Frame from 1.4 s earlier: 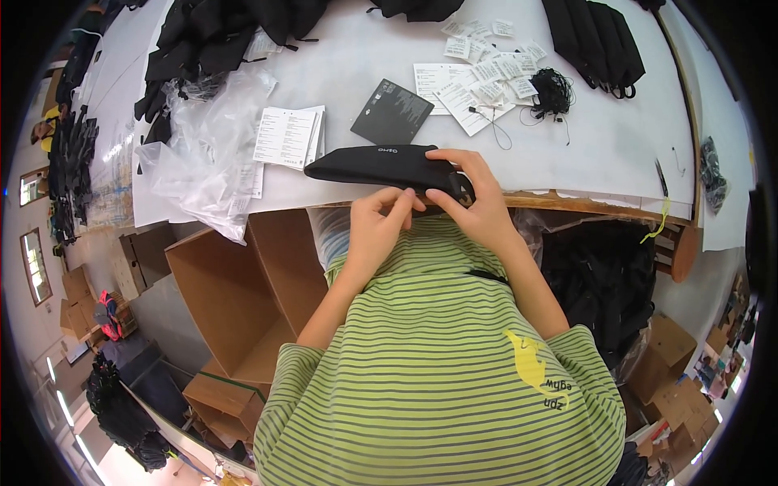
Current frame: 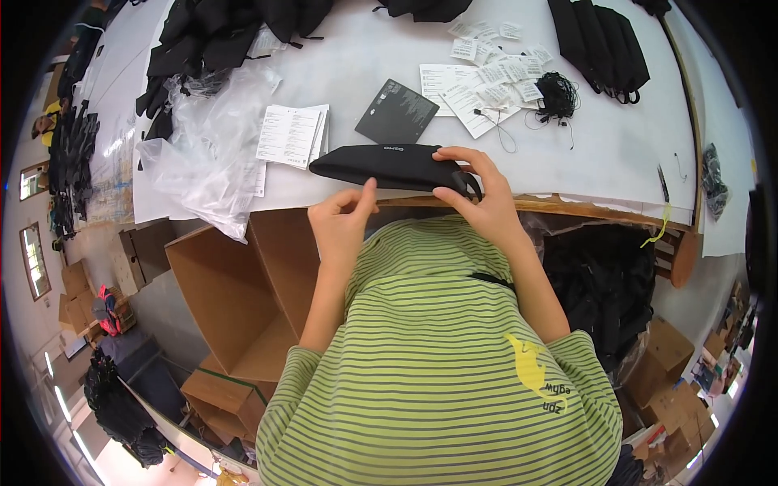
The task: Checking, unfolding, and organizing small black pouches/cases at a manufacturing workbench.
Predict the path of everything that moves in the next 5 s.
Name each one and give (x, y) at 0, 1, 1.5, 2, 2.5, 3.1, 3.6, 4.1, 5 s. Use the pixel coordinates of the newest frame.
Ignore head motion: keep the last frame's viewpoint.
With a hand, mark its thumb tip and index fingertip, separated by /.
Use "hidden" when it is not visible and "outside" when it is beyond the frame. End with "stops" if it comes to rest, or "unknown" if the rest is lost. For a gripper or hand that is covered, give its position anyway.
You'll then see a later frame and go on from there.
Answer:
black OSMO zip pouch: (391, 166) (391, 165) (391, 166) (386, 155) (385, 155) (393, 154) (428, 173) (432, 182) (692, 76)
left hand: (374, 184)/(372, 205) (381, 187)/(376, 216) (371, 186)/(366, 208) (446, 274)/(462, 239) (435, 224)/(434, 198) (373, 153)/(360, 132) (385, 202)/(369, 130) (386, 168)/(381, 144) (411, 181)/(417, 166)
right hand: (439, 190)/(444, 155) (437, 194)/(442, 155) (436, 195)/(441, 156) (447, 156)/(434, 144) (442, 159)/(428, 146) (434, 161)/(431, 140) (477, 132)/(460, 130) (466, 180)/(471, 142) (679, 93)/(699, 93)

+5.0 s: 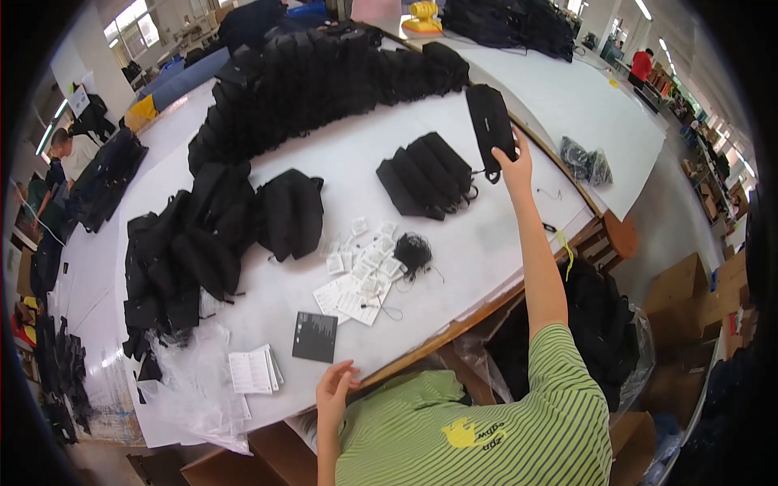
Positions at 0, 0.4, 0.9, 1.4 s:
black OSMO zip pouch: (490, 125) (453, 157) stops
left hand: (348, 374)/(348, 361) (345, 369)/(345, 358) (312, 328)/(285, 316) (333, 347)/(295, 330)
right hand: (491, 151)/(504, 129) (465, 170)/(462, 155) (453, 182)/(458, 169) (380, 302)/(386, 292)

